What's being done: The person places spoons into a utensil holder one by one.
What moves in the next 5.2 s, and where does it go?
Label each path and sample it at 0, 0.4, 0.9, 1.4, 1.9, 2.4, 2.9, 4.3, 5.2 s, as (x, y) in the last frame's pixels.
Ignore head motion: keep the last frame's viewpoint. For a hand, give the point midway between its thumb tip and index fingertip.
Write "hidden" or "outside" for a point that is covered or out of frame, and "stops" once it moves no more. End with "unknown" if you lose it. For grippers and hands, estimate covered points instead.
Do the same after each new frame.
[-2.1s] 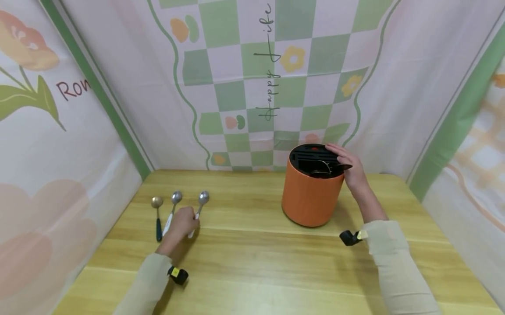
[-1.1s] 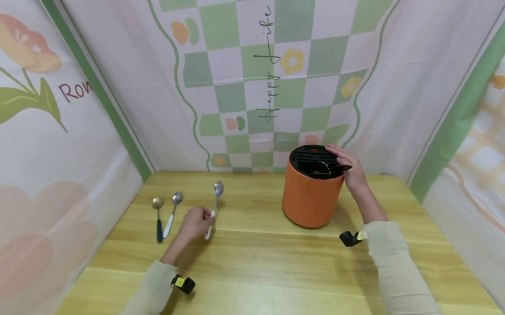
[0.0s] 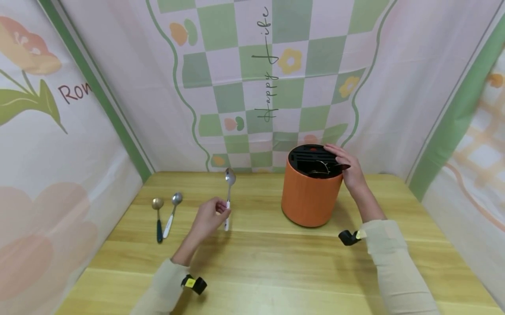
silver spoon with white handle: (229, 200) (237, 195) (248, 190) (261, 180) (273, 169) (288, 151) (301, 138) hidden hidden
left hand: (240, 210) (249, 206) (260, 201) (273, 192) (285, 180) (299, 163) (312, 150) (305, 163) (257, 188)

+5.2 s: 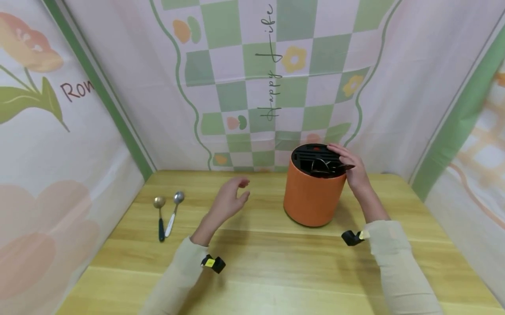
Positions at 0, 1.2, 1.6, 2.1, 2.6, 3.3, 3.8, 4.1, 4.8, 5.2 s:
silver spoon with white handle: (174, 214) (174, 214) (174, 214) (175, 212) (181, 211) (196, 204) (211, 200) (222, 196) (245, 189) (261, 179)
left hand: (260, 187) (200, 207) (187, 213) (183, 220) (189, 219) (205, 210) (221, 206) (233, 203) (257, 196) (272, 186)

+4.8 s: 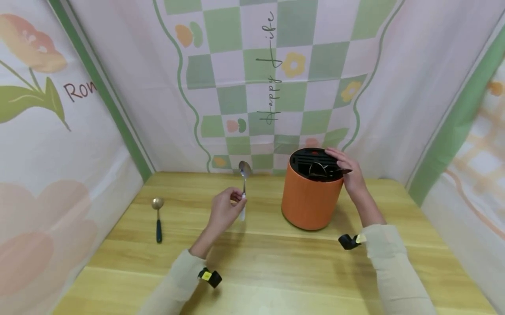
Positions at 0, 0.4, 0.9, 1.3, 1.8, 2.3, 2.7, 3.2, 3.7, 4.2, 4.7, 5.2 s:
silver spoon with white handle: (244, 191) (260, 182) (278, 166) (289, 154) (300, 142) (304, 147) (306, 164) stops
left hand: (255, 198) (271, 189) (289, 173) (300, 161) (312, 149) (315, 155) (314, 159) (290, 170) (257, 183) (229, 197) (196, 207) (176, 214)

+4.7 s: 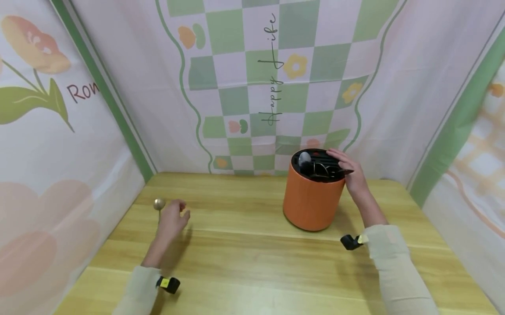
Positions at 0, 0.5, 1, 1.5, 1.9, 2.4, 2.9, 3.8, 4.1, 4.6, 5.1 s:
gold spoon with dark green handle: (160, 219) (160, 219) (162, 220) (166, 220) (181, 221) (204, 213) (222, 209) (257, 188) (273, 173) (289, 152) (305, 136)
left hand: (197, 208) (178, 215) (170, 220) (177, 227) (192, 223) (214, 216) (233, 212) (269, 191) (284, 177) (301, 156) (317, 140)

